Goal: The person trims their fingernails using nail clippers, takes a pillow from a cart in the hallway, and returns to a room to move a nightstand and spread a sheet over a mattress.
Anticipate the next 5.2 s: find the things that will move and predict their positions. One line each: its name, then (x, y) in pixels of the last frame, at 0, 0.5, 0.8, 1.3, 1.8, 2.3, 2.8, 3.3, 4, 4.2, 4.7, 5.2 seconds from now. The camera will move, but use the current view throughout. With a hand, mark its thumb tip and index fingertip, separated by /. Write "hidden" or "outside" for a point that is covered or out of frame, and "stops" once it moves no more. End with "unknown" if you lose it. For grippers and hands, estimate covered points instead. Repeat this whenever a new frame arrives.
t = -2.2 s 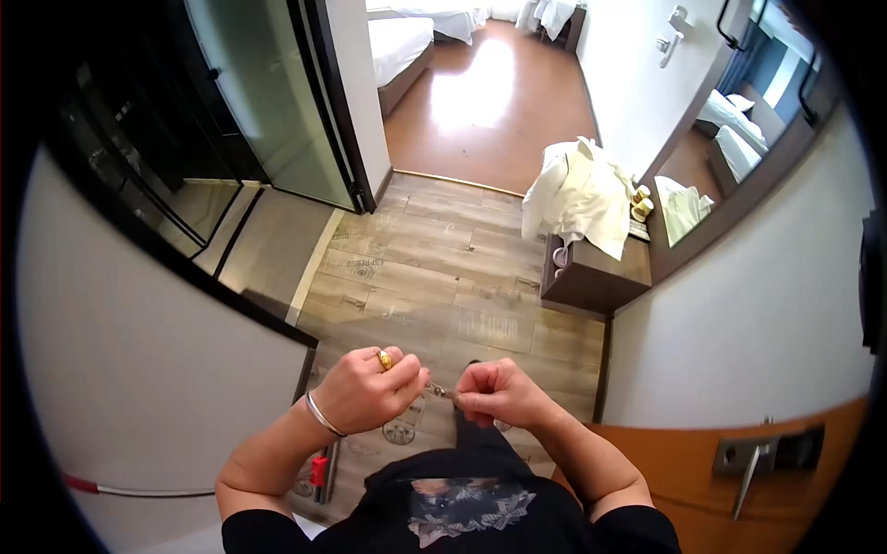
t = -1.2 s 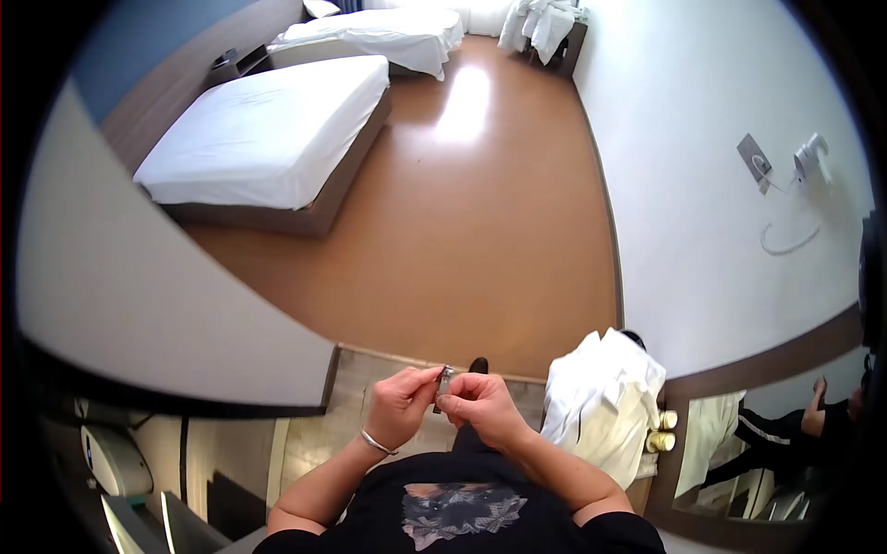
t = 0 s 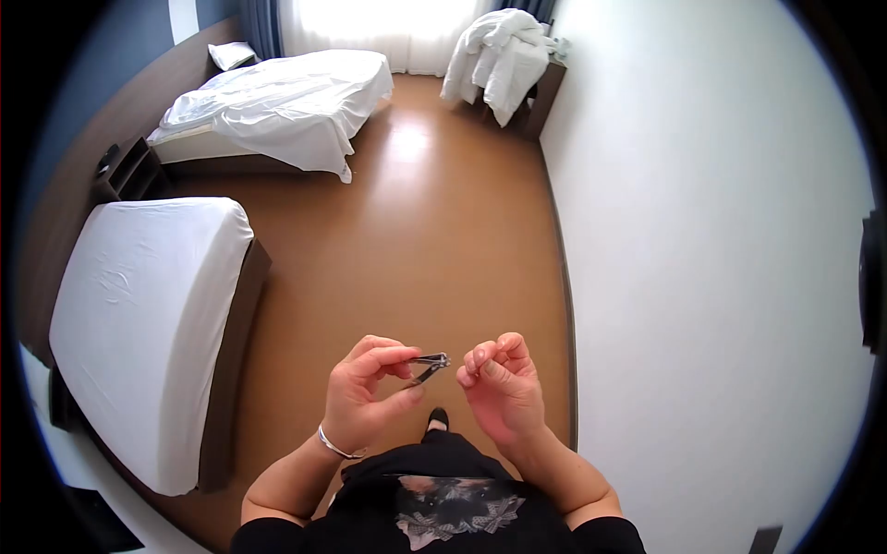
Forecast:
metal nail clippers: (431, 364) (425, 101) (436, 56) (432, 27) (426, 12) (421, 8) (408, 9) outside outside (435, 0) (412, 3) outside
white sheer curtain panel: (437, 35) (437, 35) (437, 35) (437, 35) (437, 35) (437, 35) (437, 35) outside outside outside outside outside
left hand: (420, 391)/(417, 353) (420, 110)/(417, 96) (433, 61)/(431, 53) (431, 30)/(428, 25) (424, 14)/(423, 10) (421, 9)/(420, 8) (408, 10)/(407, 10) (400, 0)/(398, 0) (426, 1)/(427, 0) (434, 1)/(435, 0) (411, 3)/(412, 4) outside
right hand: (491, 361)/(504, 346) (444, 95)/(451, 96) (448, 55)/(455, 59) (439, 25)/(445, 27) (432, 11)/(438, 12) (431, 3)/(436, 3) (432, 8)/(436, 7) (428, 8)/(432, 8) outside outside outside outside

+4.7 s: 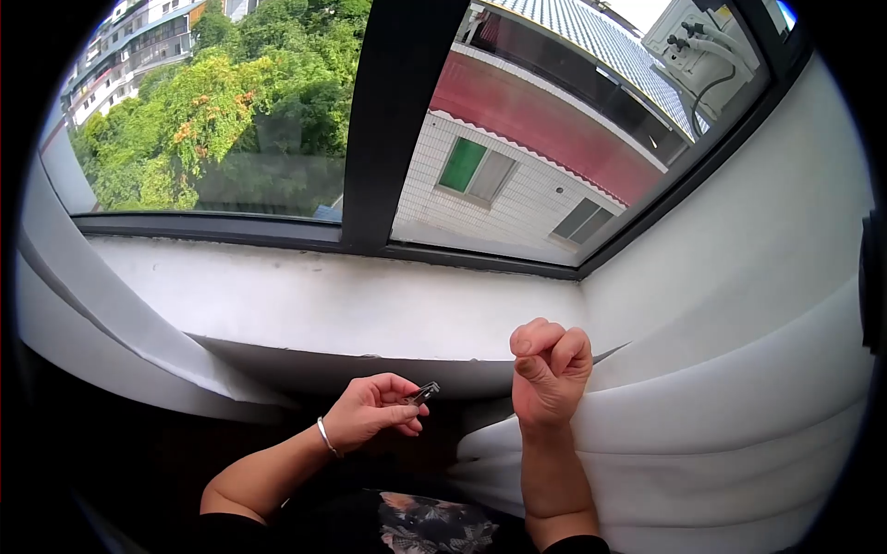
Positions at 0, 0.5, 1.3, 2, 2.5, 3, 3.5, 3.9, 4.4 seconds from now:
metal nail clippers: (423, 395) (306, 361) (296, 334) (278, 324) (290, 319) (296, 304) (296, 299) (297, 305) (298, 310)
left hand: (413, 408)/(419, 396) (276, 374)/(303, 372) (267, 334)/(292, 354) (266, 306)/(269, 350) (280, 350)/(271, 313) (284, 337)/(274, 307) (284, 333)/(276, 301) (285, 339)/(277, 306) (285, 346)/(277, 316)
right hand: (518, 362)/(556, 369) (340, 322)/(391, 335) (315, 311)/(355, 325) (318, 310)/(354, 322) (324, 313)/(364, 319) (325, 301)/(370, 310) (327, 298)/(369, 308) (322, 305)/(369, 315) (321, 311)/(369, 322)

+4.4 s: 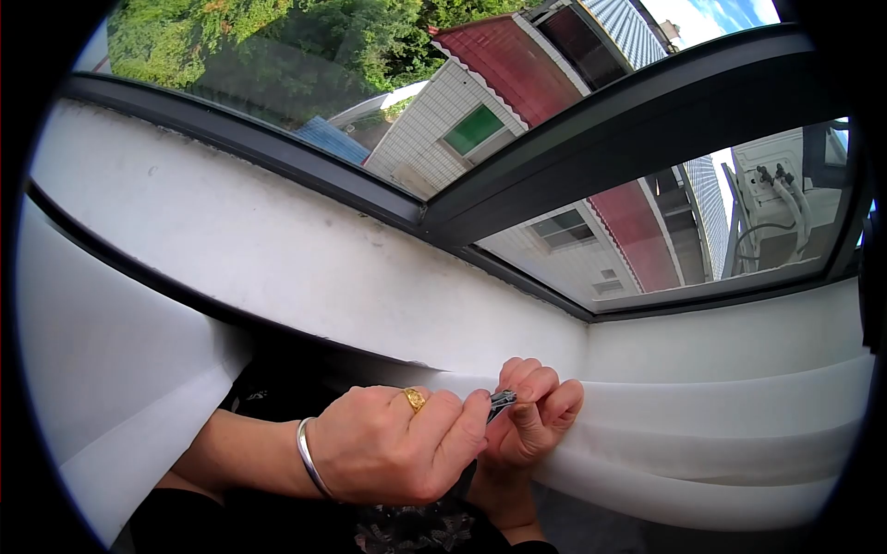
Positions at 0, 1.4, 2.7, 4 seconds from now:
metal nail clippers: (499, 403) (504, 393) (498, 384) (499, 374)
left hand: (466, 437)/(461, 401) (474, 427)/(477, 392) (469, 413)/(473, 377) (468, 397)/(474, 367)
right hand: (518, 403)/(548, 412) (510, 392)/(547, 411) (503, 386)/(543, 409) (503, 376)/(538, 402)

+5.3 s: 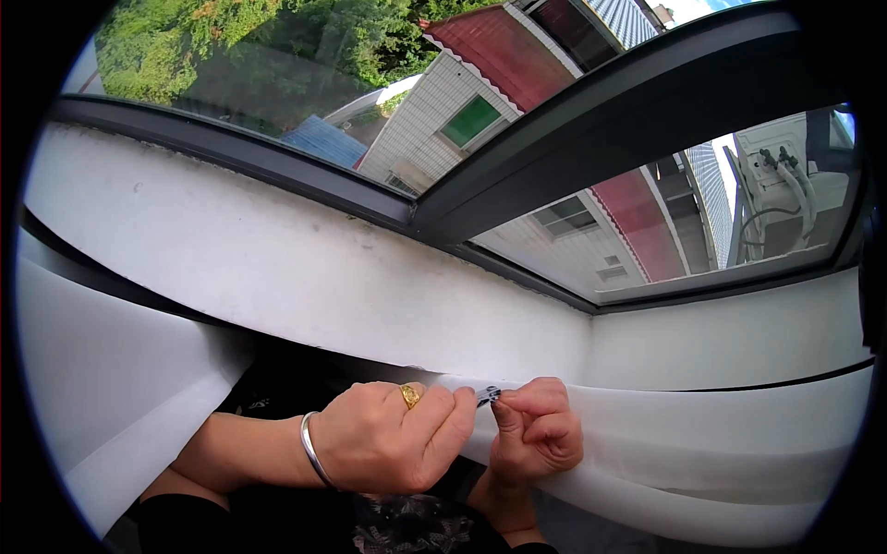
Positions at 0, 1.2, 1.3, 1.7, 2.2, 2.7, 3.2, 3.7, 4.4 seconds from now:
metal nail clippers: (486, 396) (487, 415) (488, 415) (491, 407) (493, 398) (495, 398) (473, 380) (449, 387) (479, 391)
left hand: (440, 426)/(455, 389) (464, 440)/(467, 402) (465, 439)/(468, 401) (467, 431)/(467, 390) (465, 422)/(469, 385) (457, 423)/(464, 393) (433, 387)/(445, 364) (423, 408)/(429, 375) (458, 410)/(458, 374)
right hand: (495, 396)/(529, 428) (505, 414)/(543, 436) unknown

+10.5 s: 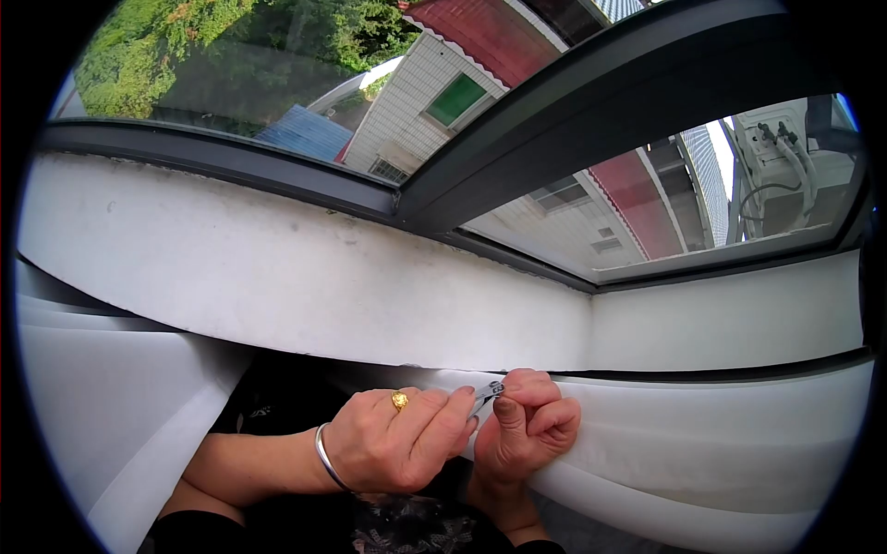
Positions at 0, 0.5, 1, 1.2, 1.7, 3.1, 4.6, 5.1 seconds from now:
metal nail clippers: (485, 395) (483, 394) (485, 395) (481, 400) (481, 400) (483, 401) (485, 410) (483, 414)

